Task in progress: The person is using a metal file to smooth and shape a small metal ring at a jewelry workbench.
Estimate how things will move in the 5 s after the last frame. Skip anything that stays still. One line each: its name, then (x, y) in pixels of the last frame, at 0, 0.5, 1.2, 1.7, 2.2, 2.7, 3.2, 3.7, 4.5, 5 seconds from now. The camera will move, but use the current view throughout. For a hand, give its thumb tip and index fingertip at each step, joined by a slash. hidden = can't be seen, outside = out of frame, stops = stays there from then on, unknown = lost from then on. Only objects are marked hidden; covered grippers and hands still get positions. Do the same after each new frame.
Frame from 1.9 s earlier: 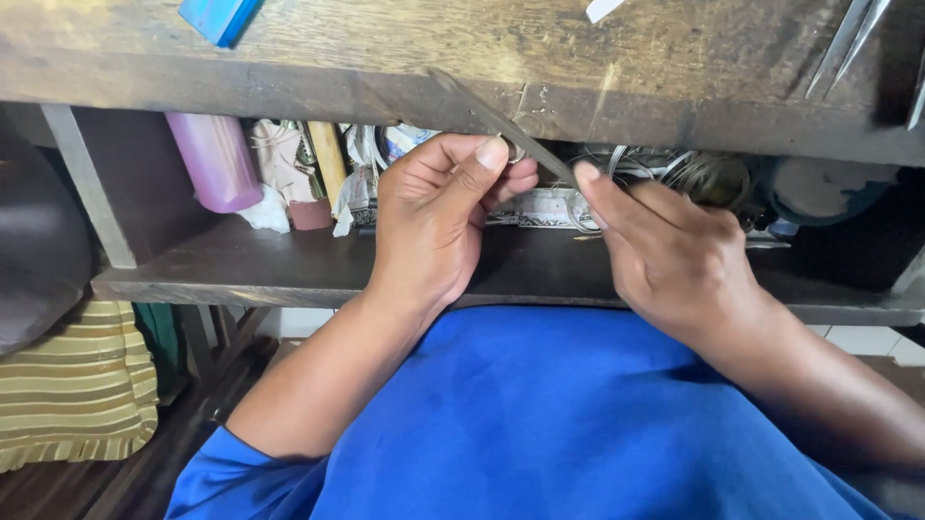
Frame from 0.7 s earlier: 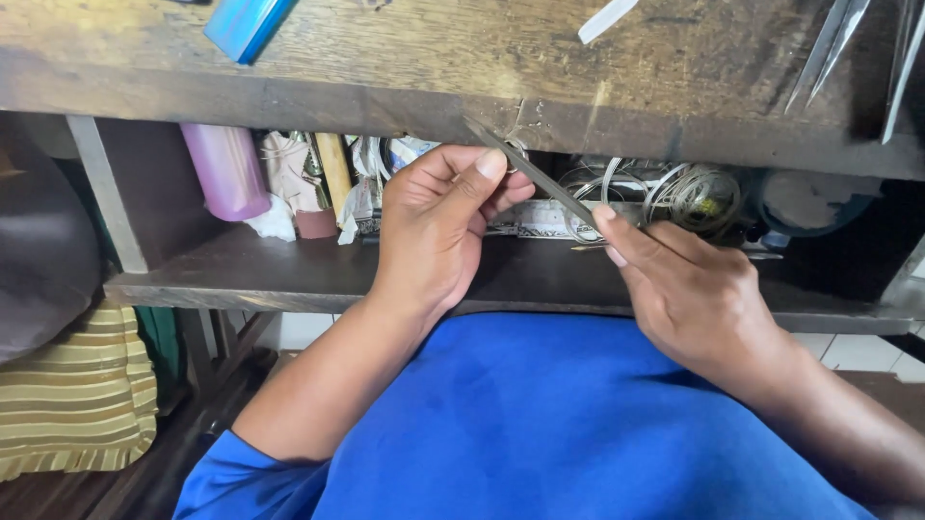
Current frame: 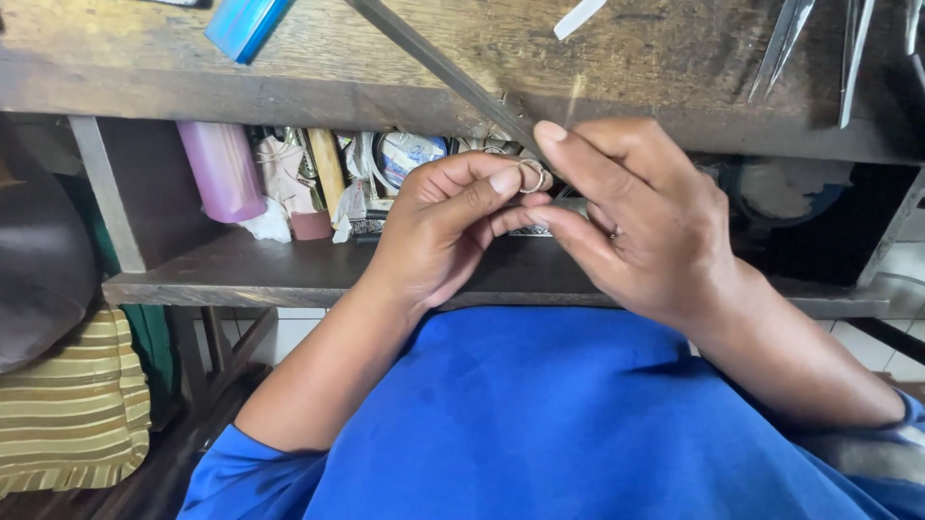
small silver ring: (530, 176) (530, 200) (529, 202) (529, 190) (531, 194) (492, 144) (488, 142) (490, 140) (487, 137) (495, 147)
metal file with wooden handle: (506, 118) (485, 153) (487, 158) (488, 145) (487, 148) (601, 158) (602, 175) (575, 169) (568, 188) (556, 176)
left hand: (510, 182)/(534, 176) (516, 199)/(524, 212) (519, 199)/(529, 208) (521, 191)/(527, 199) (522, 196)/(528, 203) (483, 152)/(490, 156) (472, 147)/(487, 157) (475, 142)/(487, 148) (474, 142)/(482, 147) (484, 144)/(490, 152)
right hand: (534, 197)/(551, 136) (549, 214)/(531, 164) (533, 228)/(516, 175) (538, 214)/(520, 155) (532, 217)/(517, 159) (646, 202)/(632, 163) (653, 207)/(631, 172) (619, 197)/(603, 163) (612, 220)/(597, 189) (603, 208)/(575, 193)

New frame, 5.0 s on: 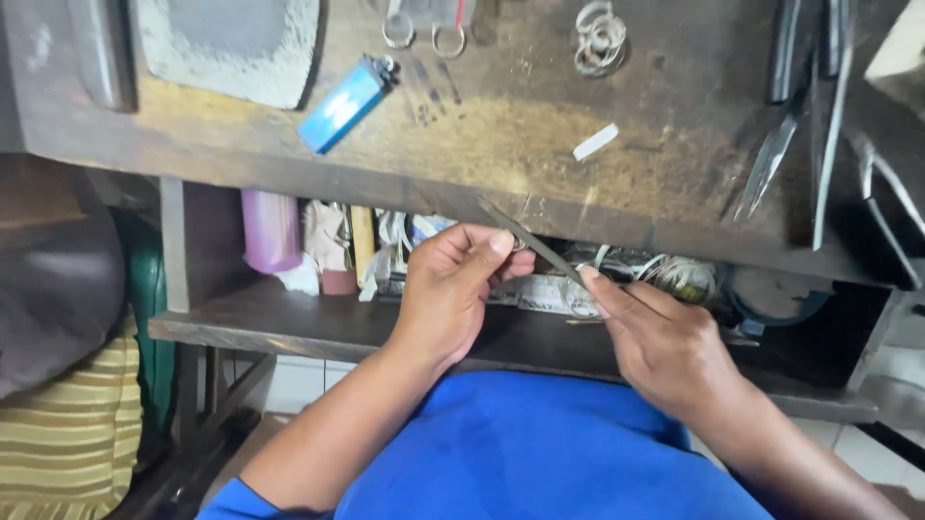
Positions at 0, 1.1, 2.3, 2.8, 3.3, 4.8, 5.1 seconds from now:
metal file with wooden handle: (567, 269) (493, 279) (512, 250) (512, 239) (511, 255) (603, 272) (599, 273)
left hand: (507, 237)/(511, 243) (536, 298)/(536, 312) (546, 278)/(547, 290) (539, 276)/(541, 289) (545, 282)/(545, 289) (501, 236)/(508, 240) (503, 235)/(510, 239)
right hand: (606, 300)/(582, 285) (546, 326)/(521, 293) (556, 304)/(539, 267) (557, 295)/(543, 253) (553, 302)/(534, 265) (641, 308)/(627, 279) (635, 305)/(622, 275)

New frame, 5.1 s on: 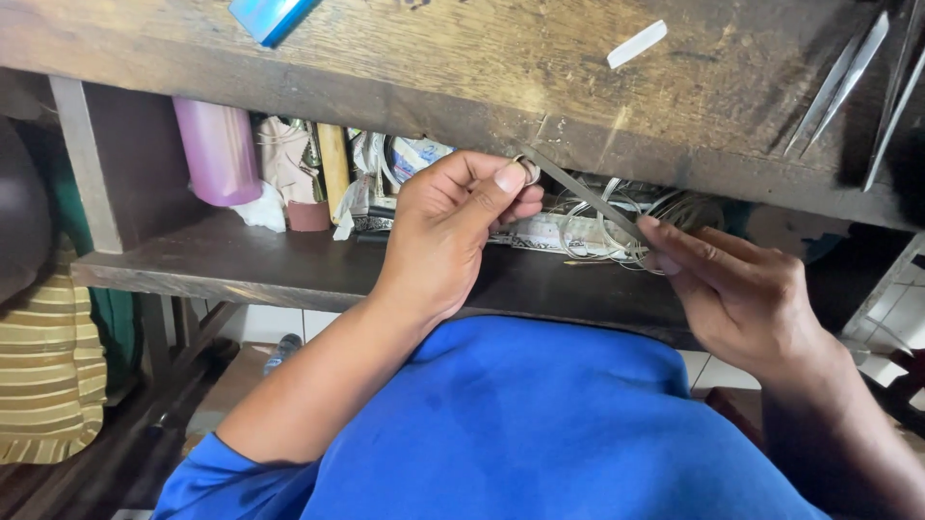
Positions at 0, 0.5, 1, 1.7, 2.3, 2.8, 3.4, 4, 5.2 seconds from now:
small silver ring: (526, 170) (528, 166) (571, 230) (578, 255) (585, 252) (583, 250) (581, 247) (587, 248) (548, 235)
metal file with wooden handle: (624, 222) (598, 214) (630, 178) (612, 190) (599, 201) (586, 201) (608, 191) (618, 186) (751, 156)
left hand: (518, 175)/(524, 179) (514, 173)/(521, 177) (564, 256)/(560, 242) (573, 269)/(572, 265) (567, 262)/(584, 255) (567, 250)/(586, 255) (570, 261)/(580, 271) (581, 275)/(580, 278) (551, 253)/(545, 246)
right hand: (662, 259)/(655, 227) (638, 245)/(629, 217) (643, 246)/(659, 193) (595, 257)/(642, 192) (578, 255)/(627, 206) (580, 247)/(618, 212) (581, 249)/(633, 186) (596, 263)/(640, 176) (713, 212)/(765, 155)

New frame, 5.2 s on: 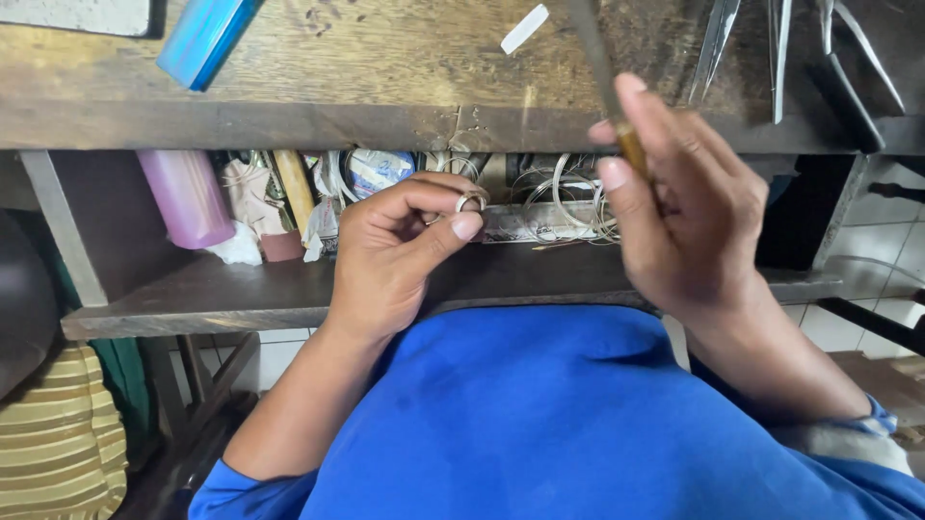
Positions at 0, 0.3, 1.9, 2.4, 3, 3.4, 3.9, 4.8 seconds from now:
small silver ring: (470, 205) (468, 205) (528, 252) (506, 205) (511, 216) (511, 215) (506, 214) (496, 178)
metal file with wooden handle: (608, 90) (668, 36) (623, 48) stops
long steel tweezers: (779, 36) (779, 36) hidden (880, 231) (733, 207) (681, 231) (524, 204) (732, 102)
left hand: (476, 222)/(469, 216) (484, 224)/(468, 217) (528, 283)/(527, 265) (502, 240)/(506, 224) (518, 257)/(516, 241) (518, 258)/(516, 247) (517, 246)/(519, 228) (503, 209)/(509, 191)
right hand: (611, 154)/(631, 89) (700, 136)/(684, 61) unknown

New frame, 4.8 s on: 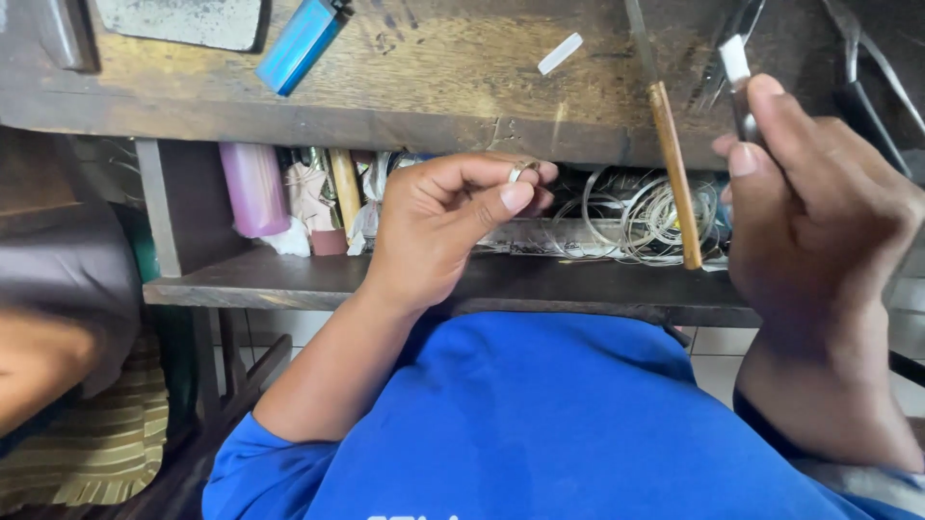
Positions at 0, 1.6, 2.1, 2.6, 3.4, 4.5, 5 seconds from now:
small silver ring: (523, 175) (553, 134) stops
long steel tweezers: (746, 113) (712, 121) stops
hammer with wooden handle: (345, 188) hidden (286, 172) (324, 306) (686, 140) (151, 57) hidden
left hand: (524, 193)/(531, 178) (348, 194)/(332, 184) (298, 204)/(288, 202) (273, 388)/(289, 320) (566, 304)/(565, 279) (231, 170)/(244, 120) unknown

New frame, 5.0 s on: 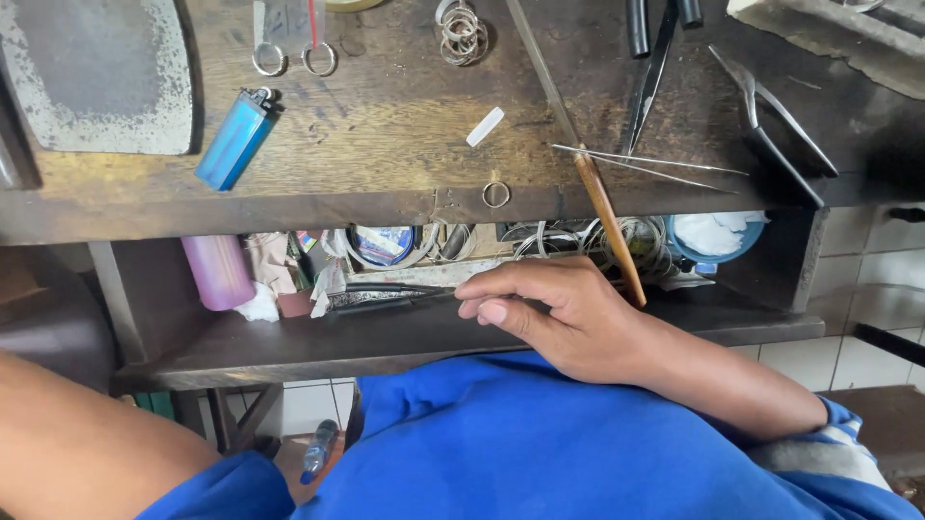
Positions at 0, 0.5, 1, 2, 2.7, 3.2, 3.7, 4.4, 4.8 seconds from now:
small silver ring: (496, 194) (496, 194) (494, 188) (475, 183) (499, 231) (470, 232) (448, 233) (435, 219) (434, 219)
metal file with wooden handle: (569, 133) (574, 137) (577, 139) (595, 190) (571, 216) (479, 261) (537, 202) (527, 245) (511, 248)
right hand: (488, 303)/(457, 295) (608, 239)/(614, 224) (622, 213)/(604, 170) (637, 287)/(613, 219) (562, 283)/(575, 237) (491, 281)/(500, 261) (545, 246)/(543, 204) (552, 265)/(529, 237) (551, 263)/(516, 243)

